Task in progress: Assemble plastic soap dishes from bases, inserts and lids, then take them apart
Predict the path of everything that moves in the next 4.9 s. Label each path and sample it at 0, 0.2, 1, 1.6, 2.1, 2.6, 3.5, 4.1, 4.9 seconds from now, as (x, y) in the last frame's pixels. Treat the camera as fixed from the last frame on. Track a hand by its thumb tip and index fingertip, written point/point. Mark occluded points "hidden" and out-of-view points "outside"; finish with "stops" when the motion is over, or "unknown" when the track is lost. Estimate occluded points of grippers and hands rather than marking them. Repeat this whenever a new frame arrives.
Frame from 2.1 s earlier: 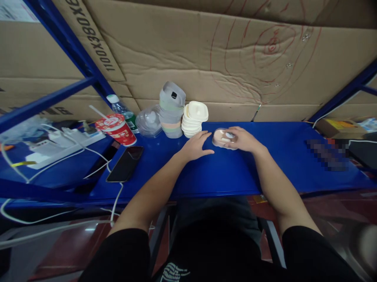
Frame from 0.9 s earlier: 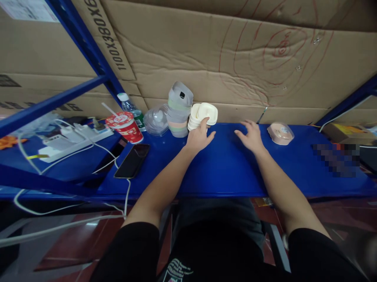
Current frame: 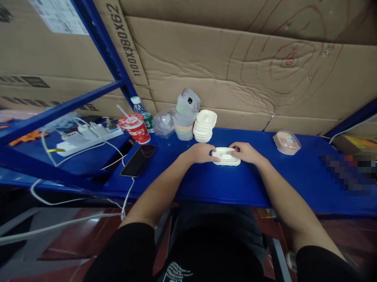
gray slotted soap dish insert: (189, 100) (189, 100) (191, 99) (225, 116) (226, 142) (226, 154) (223, 156) stops
clear plastic lid: (165, 121) (165, 121) (165, 121) (165, 121) (165, 121) (165, 121) (166, 121) (159, 109) (225, 133)
left hand: (218, 159)/(215, 152) (202, 129)/(199, 124) (192, 111)/(187, 102) (208, 125)/(204, 130) (214, 135)/(215, 134) (215, 152)/(218, 146) (168, 119)/(158, 114) (146, 115)/(142, 110) (208, 136)/(208, 132)
right hand: (229, 152)/(230, 150) (229, 151)/(229, 149) (228, 151)/(228, 148) (240, 139)/(240, 128) (236, 141)/(243, 147) (235, 146)/(239, 153) (228, 151)/(236, 158) (228, 151)/(236, 158) (246, 126)/(232, 133)

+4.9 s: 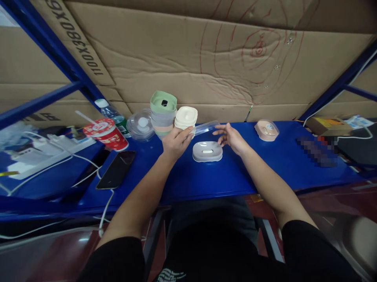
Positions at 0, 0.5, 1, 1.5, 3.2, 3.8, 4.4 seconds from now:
gray slotted soap dish insert: (207, 151) (207, 151) (208, 155) (207, 149) (263, 127) stops
clear plastic lid: (204, 128) (208, 135) (208, 148) (207, 144) (262, 123) (265, 125) (265, 125)
cream soap dish base: (186, 116) (186, 116) (186, 116) (186, 116) (186, 116) (187, 120) (211, 158)
left hand: (190, 134)/(189, 130) (195, 143)/(197, 137) (198, 159)/(202, 142) (198, 156)/(202, 139) (198, 154)/(198, 141) (190, 135)/(189, 126) (205, 167)/(199, 159)
right hand: (225, 119)/(214, 128) (218, 134)/(220, 130) (217, 147)/(216, 143) (214, 145)/(212, 136) (259, 126)/(264, 122) (220, 142)/(220, 133) (223, 141)/(221, 135)

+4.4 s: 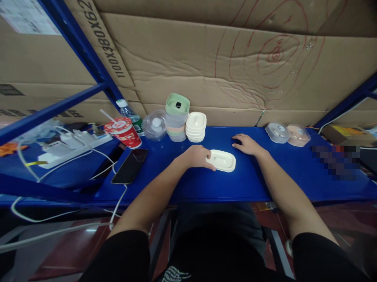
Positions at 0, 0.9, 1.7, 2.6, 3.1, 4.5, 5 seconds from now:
green slotted soap dish insert: (177, 104) (177, 104) (173, 95) (221, 141) (220, 153) (215, 156) (215, 157)
clear plastic lid: (156, 124) (156, 124) (156, 124) (156, 124) (156, 124) (154, 123) (150, 112)
left hand: (214, 169)/(208, 161) (180, 122)/(169, 106) (176, 120)/(171, 118) (209, 145)/(209, 149) (206, 148)/(211, 152) (152, 126)/(147, 118) unknown
right hand: (232, 145)/(230, 138) (232, 145)/(230, 138) (232, 145)/(231, 138) (232, 139)/(235, 143) (225, 151)/(238, 158) (221, 153)/(233, 159) (220, 153)/(233, 159)

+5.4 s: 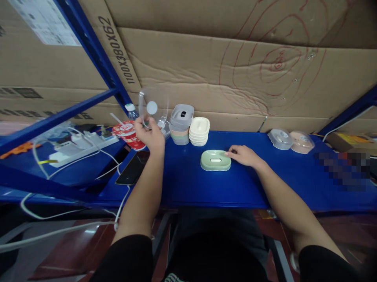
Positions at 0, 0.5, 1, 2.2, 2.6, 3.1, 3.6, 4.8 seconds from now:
green slotted soap dish insert: (216, 161) (216, 161) (217, 161) (235, 145) (263, 136) (264, 139) stops
clear plastic lid: (153, 107) (218, 146) (218, 154) (236, 141) (263, 133) (264, 136) stops
cream soap dish base: (200, 126) (200, 126) (200, 126) (200, 126) (200, 126) (200, 126) (205, 125) (213, 181)
left hand: (151, 119)/(145, 113) (210, 147)/(212, 144) (212, 168)/(216, 146) (212, 164)/(210, 144) (211, 164)/(210, 148) (208, 148)/(205, 132) (201, 141)/(201, 135) (212, 150)/(209, 146)
right hand: (224, 153)/(230, 156) (230, 143)/(224, 141) (223, 145)/(219, 145) (236, 149)/(237, 139) (250, 142)/(252, 137) (240, 141)/(236, 140) (232, 146)/(230, 143) (225, 156)/(225, 149)

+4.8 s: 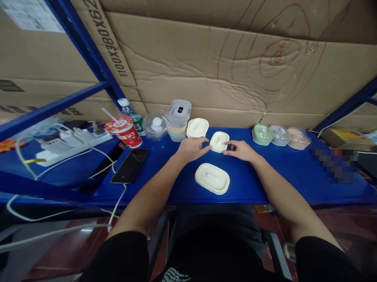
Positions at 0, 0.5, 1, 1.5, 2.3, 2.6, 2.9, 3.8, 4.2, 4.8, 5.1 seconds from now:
gray slotted soap dish insert: (180, 110) (179, 111) (185, 106) (216, 148) (212, 163) stops
clear plastic lid: (156, 123) (156, 123) (156, 123) (156, 123) (156, 123) (156, 123) (159, 124) (196, 134) (217, 141) (213, 153) (211, 157)
cream soap dish base: (219, 142) (221, 131) (199, 126) stops
left hand: (210, 147)/(207, 143) (184, 126)/(180, 119) (184, 125)/(182, 122) (205, 142)/(199, 143) (205, 158)/(198, 161) (203, 152)/(195, 154) (158, 117)/(153, 115) unknown
right hand: (224, 153)/(223, 146) (225, 144)/(223, 141) (206, 136)/(206, 122) (223, 144)/(229, 144) (217, 157)/(226, 163) (216, 155)/(222, 156) (216, 155)/(221, 156) (216, 157)/(220, 155) (232, 137)/(216, 140) (221, 144)/(214, 141) (214, 168)/(212, 146)

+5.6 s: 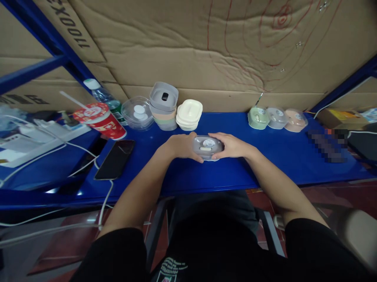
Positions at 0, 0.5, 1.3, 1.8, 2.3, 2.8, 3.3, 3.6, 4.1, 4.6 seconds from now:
gray slotted soap dish insert: (207, 150) (214, 137) (238, 125) (249, 121) stops
clear plastic lid: (207, 144) (214, 133) (238, 120) (249, 117) stops
cream soap dish base: (190, 111) (190, 111) (190, 111) (190, 111) (190, 111) (213, 141) (212, 142) (212, 142) (211, 143) (212, 146)
gray slotted soap dish insert: (164, 96) (164, 96) (164, 96) (164, 96) (164, 96) (164, 96) (164, 96) (165, 95) (163, 87) (201, 99)
left hand: (202, 163)/(196, 141) (206, 155)/(199, 128) (205, 151)/(200, 134) (204, 145)/(200, 127) (193, 129)/(190, 120) (207, 152)/(202, 144) (176, 114)/(167, 103) (171, 114)/(165, 107) (170, 110)/(160, 104) (190, 123)/(184, 118)
right hand: (211, 159)/(206, 134) (215, 150)/(222, 124) (213, 140)/(215, 118) (221, 126)/(223, 116) (219, 128)/(222, 115) (218, 134)/(220, 131) (218, 138)/(219, 134) (218, 139)/(219, 136) (218, 140)/(218, 137) (223, 126)/(227, 112)

